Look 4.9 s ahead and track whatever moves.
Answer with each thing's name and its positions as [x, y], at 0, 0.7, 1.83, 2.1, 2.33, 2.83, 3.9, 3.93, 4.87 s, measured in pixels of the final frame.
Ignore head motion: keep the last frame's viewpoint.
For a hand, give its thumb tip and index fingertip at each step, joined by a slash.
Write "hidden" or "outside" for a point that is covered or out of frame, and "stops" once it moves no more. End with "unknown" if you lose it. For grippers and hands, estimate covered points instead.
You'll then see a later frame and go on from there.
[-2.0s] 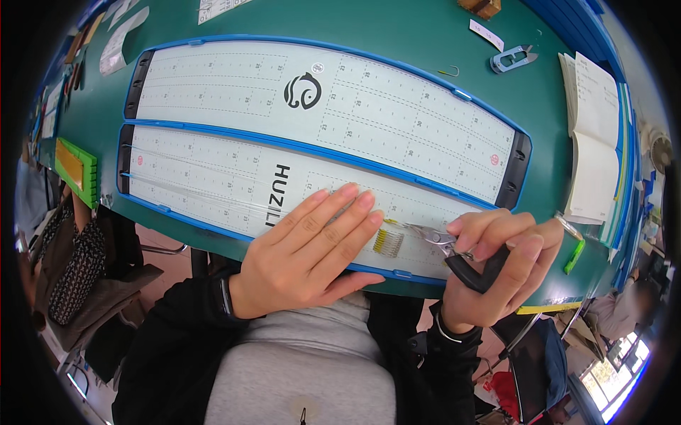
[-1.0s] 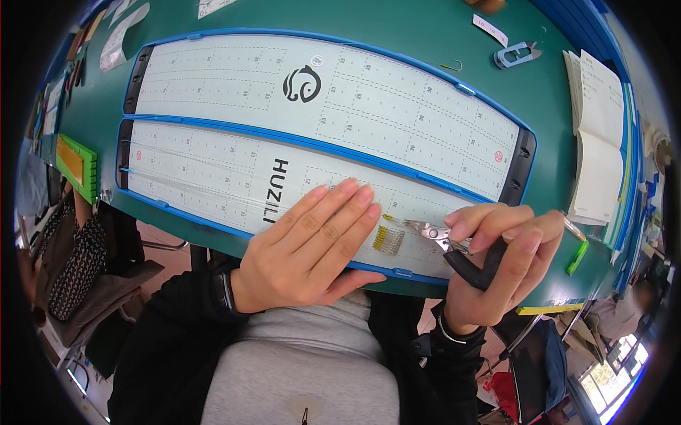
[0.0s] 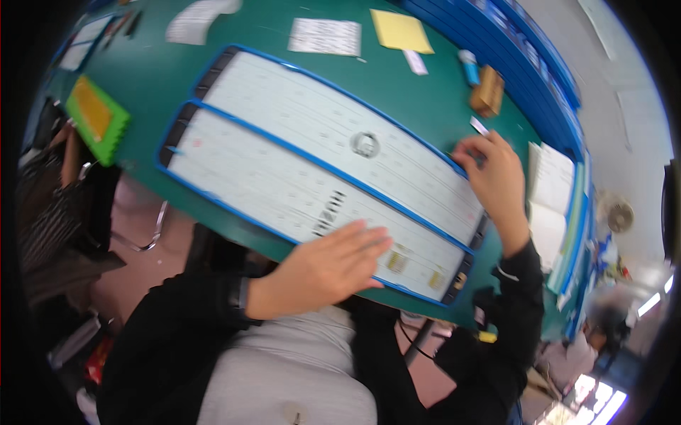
fishing line with yellow-wrapped hooks: [451, 155] [413, 262] stops
left hand: [374, 285]/[364, 263] [380, 292]/[400, 251] unknown
right hand: [464, 160]/[466, 158] [430, 264]/[431, 262] [513, 293]/[489, 286] [514, 292]/[488, 286] [512, 293]/[488, 286] stops

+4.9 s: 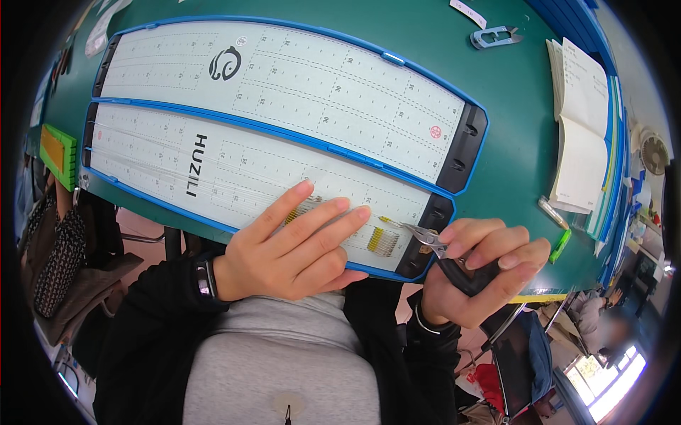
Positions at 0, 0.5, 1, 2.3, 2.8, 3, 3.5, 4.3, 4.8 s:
black-handled pliers: [451, 254] [459, 299] [444, 353] [453, 256] [455, 257] [520, 260] [501, 221] stops
fishing line with yellow-wrapped hooks: hidden hidden hidden hidden hidden hidden hidden [555, 301] [551, 282]
left hand: [359, 271]/[319, 260] [379, 374]/[424, 372] [420, 403]/[439, 420] [357, 273]/[359, 239] [354, 273]/[349, 241] [355, 269]/[341, 248] [340, 246]/[316, 253] [340, 246]/[328, 251] [316, 395]/[343, 394]
right hand: [538, 265]/[508, 257] [555, 332]/[556, 313] [534, 363]/[526, 373] [543, 275]/[513, 266] [544, 276]/[513, 265] [496, 223]/[514, 226] [546, 308]/[553, 303] [554, 300]/[552, 300] outside

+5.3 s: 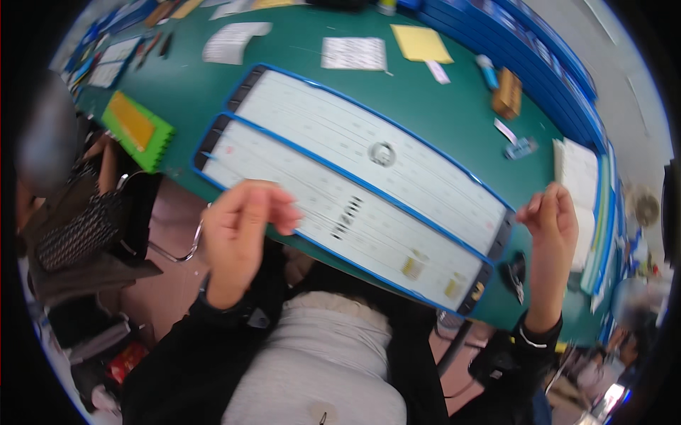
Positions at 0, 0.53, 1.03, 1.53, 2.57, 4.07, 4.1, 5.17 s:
fishing line with yellow-wrapped hooks: [515, 217] [376, 256] [325, 155] [263, 134] [250, 135] [434, 211] stops
left hand: [260, 186]/[286, 199] [345, 259]/[353, 256] [215, 139]/[209, 137] [194, 144]/[190, 118] [207, 142]/[213, 128] [243, 168]/[231, 135] [245, 168]/[233, 134] [238, 161]/[228, 137]
right hand: [550, 196]/[538, 184] [385, 257]/[375, 243] [314, 158]/[318, 152] [249, 136]/[257, 132] [243, 135]/[247, 131] [466, 222]/[471, 210] [459, 223]/[465, 213] [454, 224]/[458, 222]

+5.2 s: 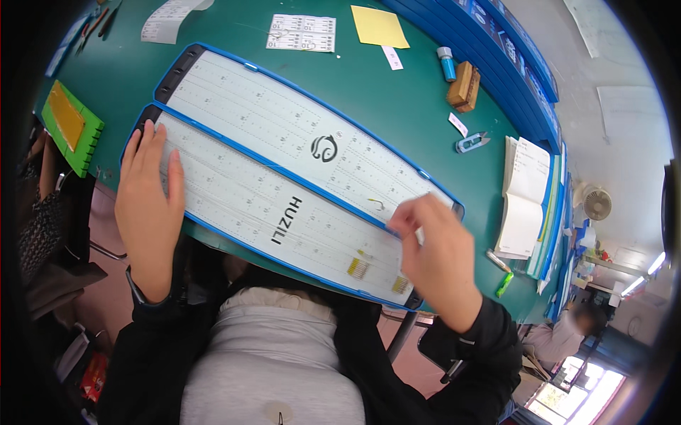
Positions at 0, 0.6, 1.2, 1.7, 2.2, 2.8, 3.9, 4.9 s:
black-handled pliers: hidden hidden [468, 270] [468, 270] [468, 270] [487, 272] [426, 254] [429, 258]
fishing line with yellow-wrapped hooks: [377, 203] [388, 208] [399, 202] [404, 200] stops
left hand: [169, 156]/[159, 128] [169, 158]/[160, 129] [342, 278]/[358, 240] [341, 295]/[356, 244] [341, 294]/[353, 241] [354, 285]/[363, 233] [351, 287]/[361, 236] [348, 288]/[360, 239]
right hand: [401, 221]/[407, 219] [397, 216]/[404, 215] [386, 246]/[388, 243] [543, 349]/[554, 313] [451, 282]/[479, 259] [471, 284]/[509, 256] [481, 250]/[463, 250] [482, 252]/[466, 255]

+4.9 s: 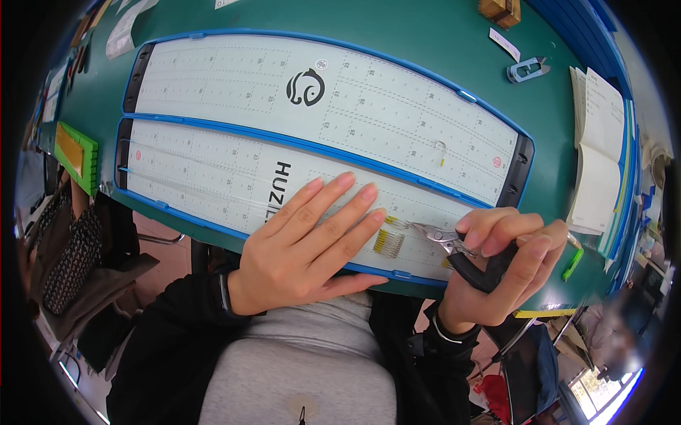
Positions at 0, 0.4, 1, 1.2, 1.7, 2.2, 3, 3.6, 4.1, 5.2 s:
black-handled pliers: [464, 254] [462, 252] [461, 255] [451, 251] hidden hidden hidden hidden hidden [527, 287]
fishing line with yellow-wrapped hooks: [441, 153] [441, 153] [441, 153] [441, 153] [441, 153] [506, 198] [442, 245] [446, 287] [437, 331] [431, 246]
left hand: [371, 272]/[378, 212] [373, 272]/[350, 246] [374, 275]/[349, 252] [373, 272]/[348, 251] [380, 271]/[338, 260] [340, 276]/[306, 267] [277, 228]/[270, 214] [277, 211]/[260, 205] [412, 333]/[413, 329] [388, 294]/[418, 243]
right hand: [549, 246]/[526, 242] [547, 248]/[523, 241] [545, 252]/[522, 243] [544, 249]/[521, 241] [501, 172]/[500, 160] [519, 202]/[526, 201] [463, 246]/[462, 238] [464, 282]/[467, 273] [446, 320]/[451, 322] [562, 298]/[560, 277]

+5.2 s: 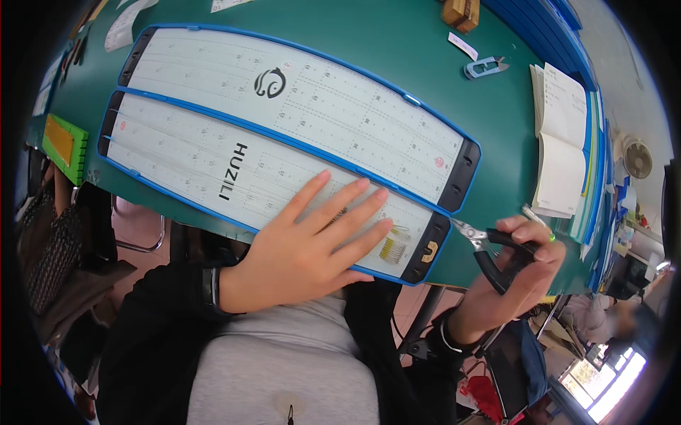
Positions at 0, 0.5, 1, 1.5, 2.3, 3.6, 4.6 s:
black-handled pliers: [492, 249] [463, 240] [460, 242] [465, 245] [464, 246] [478, 254] [459, 250]
fishing line with yellow-wrapped hooks: [398, 228] [406, 221] [406, 220] [409, 220] [410, 219] [407, 220] [403, 223]
left hand: [360, 279]/[386, 225] [370, 270]/[389, 214] [369, 274]/[387, 216] [373, 271]/[385, 213] [373, 273]/[347, 256] [371, 261]/[348, 253] [369, 266]/[335, 261]
right hand: [532, 259]/[527, 244] [537, 238]/[508, 235] [540, 242]/[511, 234] [540, 241]/[515, 243] [539, 243]/[514, 242] [549, 259]/[519, 255] [537, 252]/[505, 250]

